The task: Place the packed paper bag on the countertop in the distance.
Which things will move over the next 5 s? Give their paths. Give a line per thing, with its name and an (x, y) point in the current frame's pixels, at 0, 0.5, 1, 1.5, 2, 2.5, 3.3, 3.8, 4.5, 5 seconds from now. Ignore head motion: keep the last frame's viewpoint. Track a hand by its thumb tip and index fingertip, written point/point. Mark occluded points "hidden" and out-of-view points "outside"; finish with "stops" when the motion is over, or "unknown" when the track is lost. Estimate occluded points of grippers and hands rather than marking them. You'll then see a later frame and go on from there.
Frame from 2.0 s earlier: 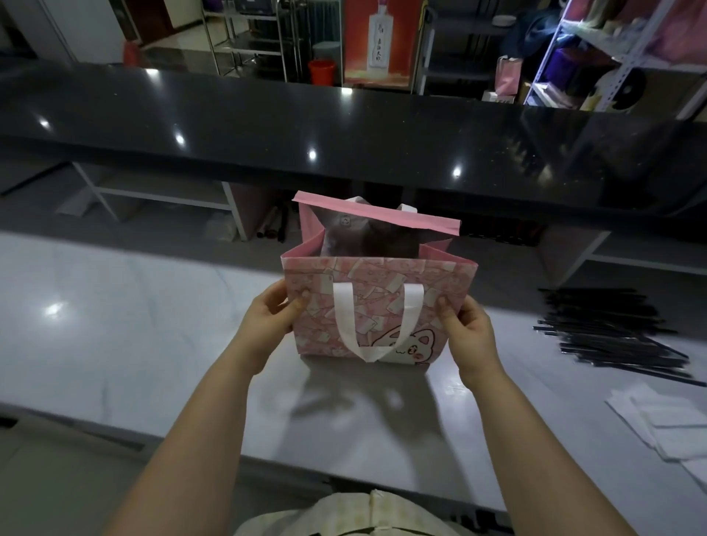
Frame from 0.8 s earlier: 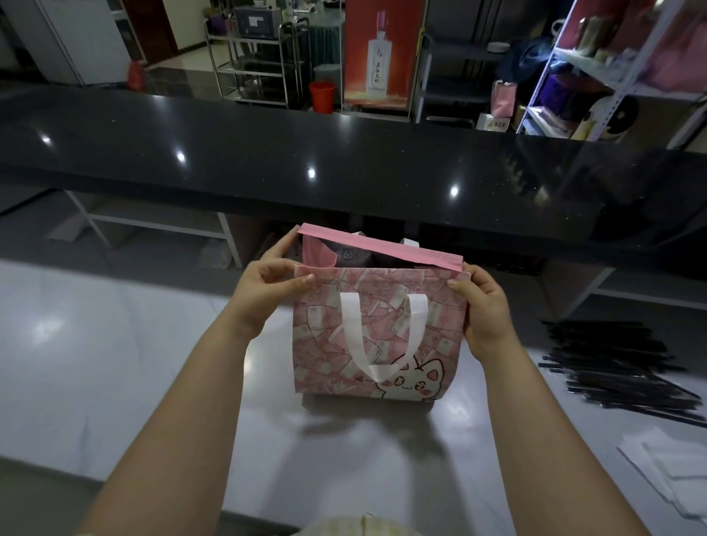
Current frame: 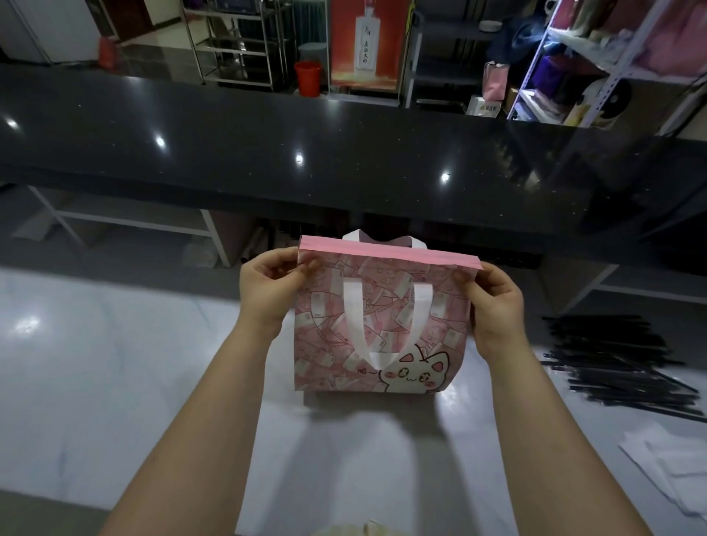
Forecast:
pink cat-print bag with white handles: (382, 319) (379, 324) (379, 329) (378, 331) (377, 332) (375, 335) (356, 333) (348, 343) (335, 362) (323, 362)
left hand: (316, 259)/(312, 249) (308, 271)/(320, 246) (322, 271)/(318, 260) (366, 260)/(376, 257) (336, 261)/(349, 257) (314, 258)/(321, 256) (277, 314)/(263, 293) (264, 293)/(264, 286) (240, 312)/(252, 300) (242, 305)/(243, 303)
right hand: (457, 274)/(461, 262) (454, 273)/(466, 255) (440, 282)/(443, 266) (404, 265)/(388, 261) (430, 273)/(412, 270) (457, 275)/(438, 276) (420, 321)/(430, 303) (412, 281)/(430, 249) (250, 307)/(247, 300) (249, 294)/(242, 296)

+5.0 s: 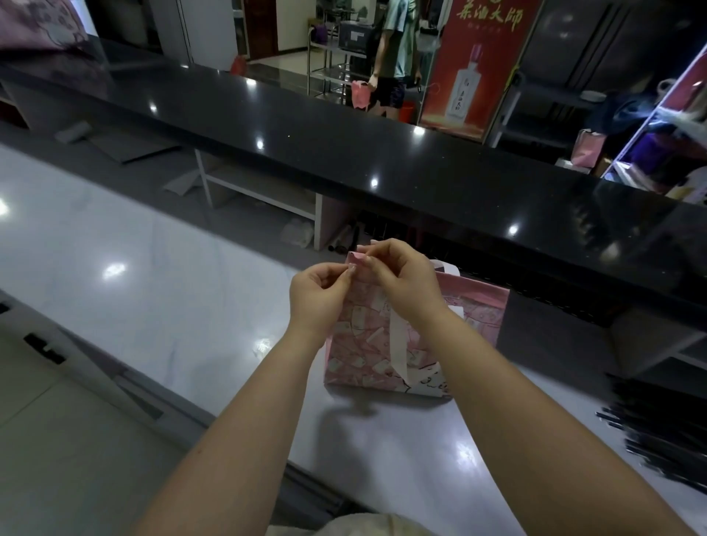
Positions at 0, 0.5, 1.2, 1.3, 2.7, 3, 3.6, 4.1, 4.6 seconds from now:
pink cat-print bag with white handles: (409, 329) (409, 328) (404, 330) (403, 329) (392, 320) (391, 316) (226, 316) outside outside
left hand: (353, 268)/(356, 265) (354, 264)/(362, 264) (348, 262)/(355, 263) (347, 259)/(356, 264) (327, 260)/(341, 254) (333, 342)/(324, 316) (156, 391)/(158, 380) outside outside
right hand: (365, 259)/(361, 257) (362, 274)/(363, 270) (371, 270)/(369, 259) (370, 266)/(367, 259) (461, 280)/(451, 274) (433, 364)/(460, 333) (297, 336)/(307, 304) outside outside

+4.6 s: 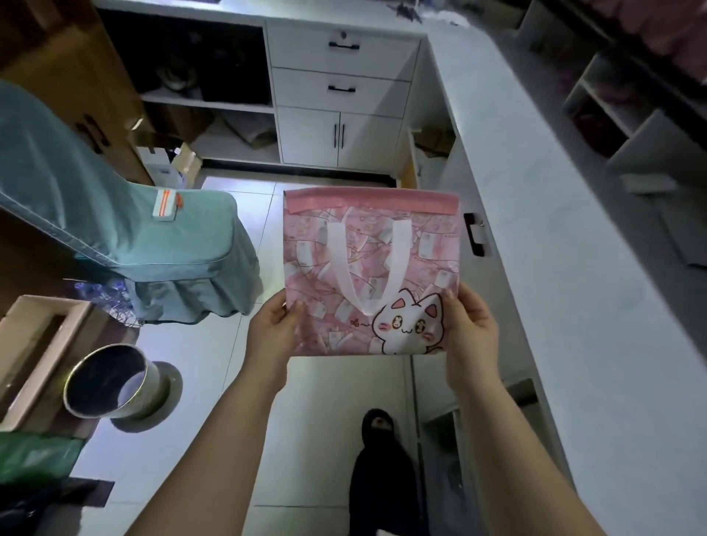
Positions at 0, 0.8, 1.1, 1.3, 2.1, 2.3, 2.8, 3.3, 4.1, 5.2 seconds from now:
pink cat-print bag with white handles: (370, 273) (364, 51) (357, 2) outside outside outside outside outside outside outside
left hand: (301, 301)/(309, 288) (321, 70)/(321, 64) (318, 11)/(319, 7) outside outside outside outside outside outside outside
right hand: (443, 291)/(441, 279) (409, 73)/(412, 66) (396, 22)/(398, 22) outside outside outside outside outside outside outside

